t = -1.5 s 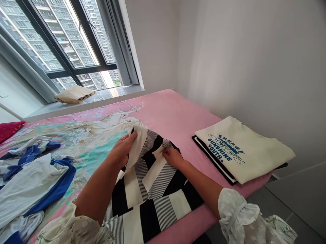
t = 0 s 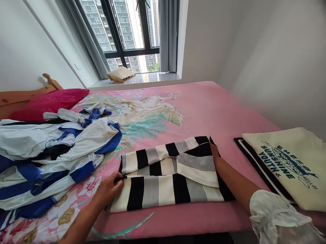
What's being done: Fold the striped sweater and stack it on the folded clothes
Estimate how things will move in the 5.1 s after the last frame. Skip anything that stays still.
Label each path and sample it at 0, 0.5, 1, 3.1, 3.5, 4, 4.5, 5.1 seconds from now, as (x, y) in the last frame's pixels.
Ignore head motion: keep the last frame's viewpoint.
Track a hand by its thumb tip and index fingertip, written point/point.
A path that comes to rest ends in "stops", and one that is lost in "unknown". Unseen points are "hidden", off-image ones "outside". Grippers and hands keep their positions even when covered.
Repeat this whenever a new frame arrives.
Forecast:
black and cream striped sweater: (171, 176) (166, 177) (167, 176) (168, 177) (166, 177) (170, 177) (176, 179) (177, 180)

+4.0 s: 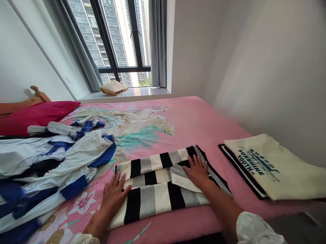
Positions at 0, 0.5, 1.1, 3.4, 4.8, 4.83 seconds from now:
black and cream striped sweater: (166, 184) (171, 185) (172, 186) (193, 176) stops
left hand: (128, 185)/(124, 174) (107, 212)/(103, 214) (111, 207)/(119, 202) (183, 178)/(179, 166) (174, 203)/(172, 186) (174, 202)/(172, 186)
right hand: (184, 165)/(189, 156) (156, 181)/(153, 170) (123, 189)/(121, 181) (211, 151)/(203, 150) unknown

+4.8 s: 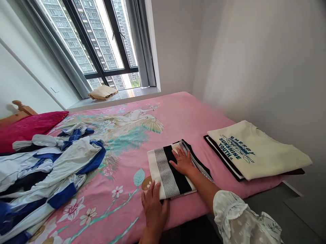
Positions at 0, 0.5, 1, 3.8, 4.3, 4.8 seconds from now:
black and cream striped sweater: (177, 171) (177, 171) (179, 171) (162, 201) (161, 188) (160, 176)
left hand: (159, 198)/(158, 183) (154, 201)/(155, 185) unknown

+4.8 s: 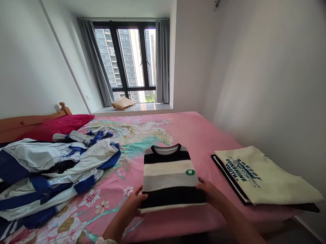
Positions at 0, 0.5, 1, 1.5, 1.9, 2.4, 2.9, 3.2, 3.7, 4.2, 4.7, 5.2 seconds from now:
black and cream striped sweater: (171, 179) (169, 190) (169, 191) (169, 190) (169, 192) (169, 191) (169, 191) (170, 227) (177, 229) (265, 167) (270, 170) (265, 171)
left hand: (149, 196)/(147, 186) (148, 183)/(144, 188) (149, 177)/(145, 183) (147, 189)/(144, 201) (148, 208)/(141, 217) (149, 211)/(145, 216) (151, 210)/(148, 212) outside/(143, 242) unknown
right hand: (198, 188)/(195, 182) (189, 176)/(191, 181) (188, 169)/(190, 175) (190, 179)/(192, 185) (194, 194)/(196, 200) (197, 204)/(198, 206) (193, 203)/(196, 206) outside/(196, 241) outside/(203, 236) outside/(308, 176) (271, 183)/(270, 183) (277, 184)/(278, 187)

